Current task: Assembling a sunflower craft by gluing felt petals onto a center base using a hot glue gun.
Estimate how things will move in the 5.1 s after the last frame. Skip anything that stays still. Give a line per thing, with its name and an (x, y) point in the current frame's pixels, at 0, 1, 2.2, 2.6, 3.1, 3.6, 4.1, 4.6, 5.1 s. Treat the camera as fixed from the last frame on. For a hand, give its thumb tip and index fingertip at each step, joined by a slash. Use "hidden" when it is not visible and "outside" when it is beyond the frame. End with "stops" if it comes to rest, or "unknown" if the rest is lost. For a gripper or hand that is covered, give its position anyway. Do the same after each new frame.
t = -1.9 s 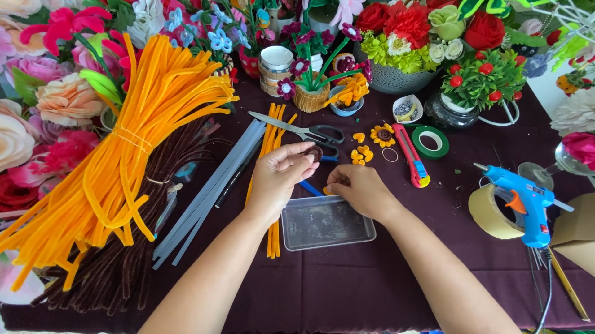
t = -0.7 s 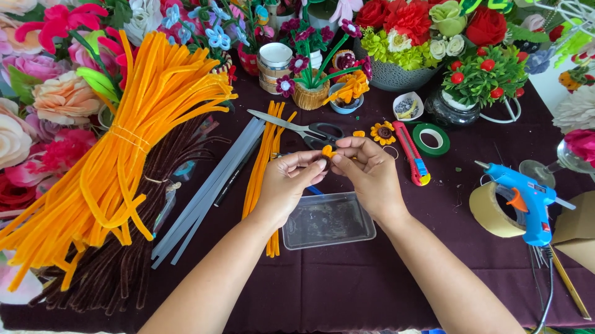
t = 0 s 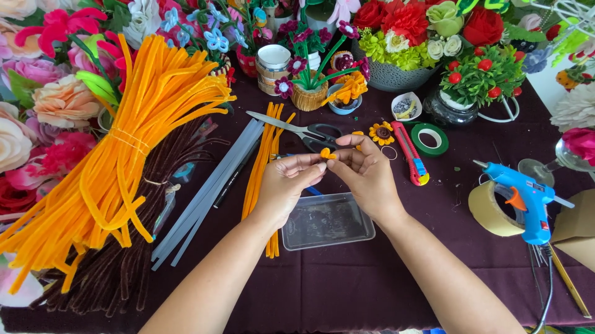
blue hot glue gun: (526, 194) (526, 194) (526, 194) (526, 194) (527, 194) (572, 181) (403, 172) (367, 187) (367, 187)
round brown flower center: (323, 162) hidden hidden hidden (313, 173) (313, 173) hidden hidden hidden
orange heart-shaped petal: (327, 154) (324, 158) (326, 168) (321, 163) (311, 155) stops
left hand: (330, 167)/(326, 154) (329, 169)/(326, 158) (323, 168)/(327, 157) (319, 165)/(324, 153) (311, 158)/(313, 149) (308, 157)/(311, 144) (308, 156)/(311, 144) (308, 156)/(312, 144) (311, 157)/(315, 148)
right hand: (329, 163)/(337, 140) (332, 158)/(329, 148) (328, 168)/(328, 152) (420, 164)/(419, 167) (534, 216)/(538, 235) (546, 220)/(537, 193) (391, 203)/(392, 199) (367, 213)/(375, 189) (368, 210)/(372, 185)

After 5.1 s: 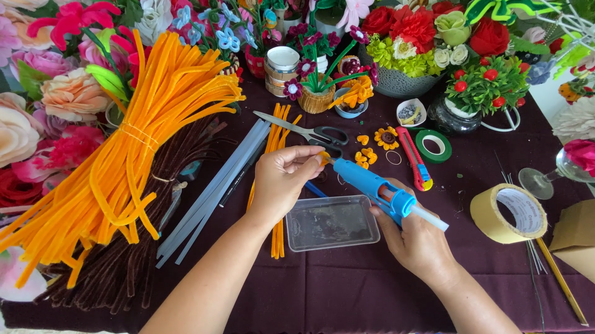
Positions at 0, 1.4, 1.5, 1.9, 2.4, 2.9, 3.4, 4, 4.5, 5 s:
blue hot glue gun: (378, 190) (383, 187) (382, 187) (381, 190) (384, 189) (385, 187) (384, 193) (390, 189) (517, 183) (531, 203)
right hand: (375, 213)/(380, 188) (376, 204)/(385, 196) (371, 202)/(382, 200) (379, 216)/(391, 184) (381, 214)/(394, 186) (378, 203)/(395, 217) (381, 219)/(391, 190) (385, 215)/(396, 191) (517, 197)/(496, 204) (533, 215)/(544, 238)

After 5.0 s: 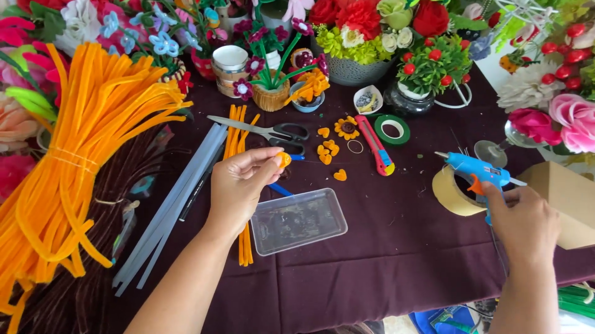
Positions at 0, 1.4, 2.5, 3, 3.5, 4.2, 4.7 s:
round brown flower center: (284, 174) (284, 174) (291, 156) (292, 157) stops
orange heart-shaped petal: (284, 160) (312, 140) (300, 143) (299, 145) (297, 145) (296, 147) (298, 150)
left hand: (279, 163)/(281, 149) (275, 170)/(277, 164) (289, 157)/(285, 145) (291, 159)/(286, 145) (293, 159)/(288, 146) (295, 160)/(292, 145) (296, 162)/(293, 148)
right hand: (488, 187)/(501, 206) (320, 140)/(320, 126) (305, 148)/(317, 132) (304, 149)/(316, 135) (303, 150)/(315, 138) (304, 152)/(317, 139) (306, 152)/(321, 137)

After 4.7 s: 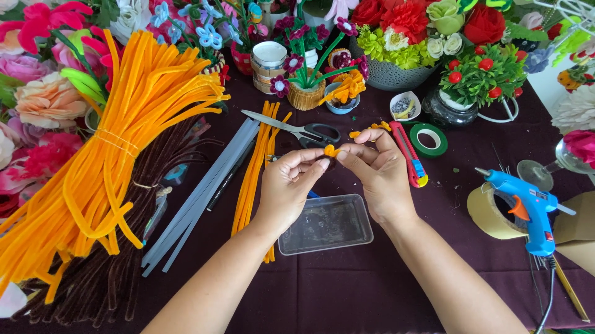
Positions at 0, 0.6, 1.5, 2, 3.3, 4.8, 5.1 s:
round brown flower center: (327, 161) (324, 157) (314, 149) (307, 146) (299, 141) stops
orange heart-shaped petal: (331, 151) (328, 149) (315, 139) (307, 134) (296, 129) stops
left hand: (328, 163)/(326, 149) (329, 160)/(328, 149) (315, 152)/(312, 142) (308, 151)/(298, 132) (301, 146)/(289, 128) (300, 147)/(281, 118) (301, 145)/(286, 119)
right hand: (340, 154)/(357, 140) (327, 159)/(329, 152) (342, 149)/(347, 142) (344, 145)/(335, 150) (330, 163)/(343, 139) (367, 132)/(367, 161) (348, 150)/(348, 152)

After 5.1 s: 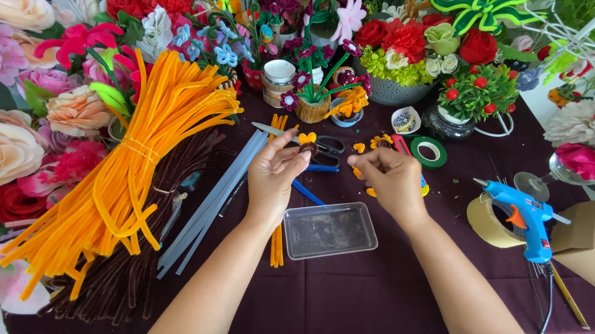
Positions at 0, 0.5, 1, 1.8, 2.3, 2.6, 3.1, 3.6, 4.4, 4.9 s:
round brown flower center: (308, 149) (314, 152) (310, 150) (313, 168) stops
orange heart-shaped petal: (307, 138) (312, 141) (308, 139) (315, 160) stops
orange heart-shaped petal: (371, 192) (371, 192) (371, 192) (371, 192) (371, 192) (371, 192) (374, 192) (349, 184) (341, 180) (342, 178)
left hand: (311, 155)/(296, 131) (314, 159)/(299, 130) (311, 157)/(296, 130) (307, 171)/(299, 140) (304, 170)/(298, 148) (295, 163)/(293, 142) (315, 169)/(315, 149) (344, 190)/(349, 176) (337, 186)/(340, 170) (335, 183)/(341, 170)
right hand: (353, 160)/(354, 162) (329, 170)/(321, 174) (334, 175)/(326, 170) (382, 174)/(380, 170) (379, 192)/(376, 187) (385, 182)/(386, 182) (378, 198)/(375, 189) (351, 189)/(345, 191) (343, 178)/(338, 180) (342, 181)/(337, 182)

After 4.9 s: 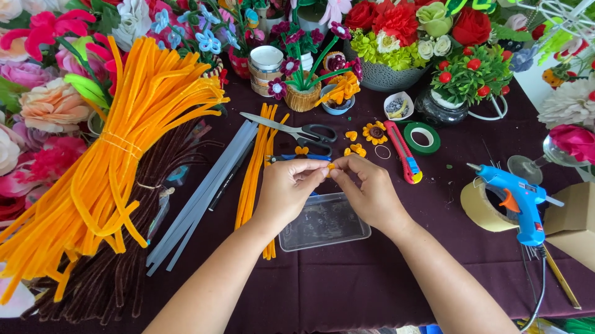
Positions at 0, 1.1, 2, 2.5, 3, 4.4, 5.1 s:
blue hot glue gun: (518, 196) (518, 196) (518, 196) (521, 193) (465, 177) (361, 187) (361, 188)
orange heart-shaped petal: (331, 167) hidden (327, 168) (324, 162) (316, 152) (310, 148) (311, 148)
left hand: (325, 172)/(331, 159) (328, 174)/(332, 168) (324, 166)/(327, 163) (321, 163)/(323, 157) (312, 154)/(314, 149) (307, 151)/(311, 147) (307, 150)/(311, 146)
right hand: (333, 170)/(327, 171) (333, 179)/(330, 180) (552, 217)/(538, 209) (526, 207)/(525, 222) (450, 211)/(443, 188) (366, 217)/(378, 191) (367, 217)/(378, 192)

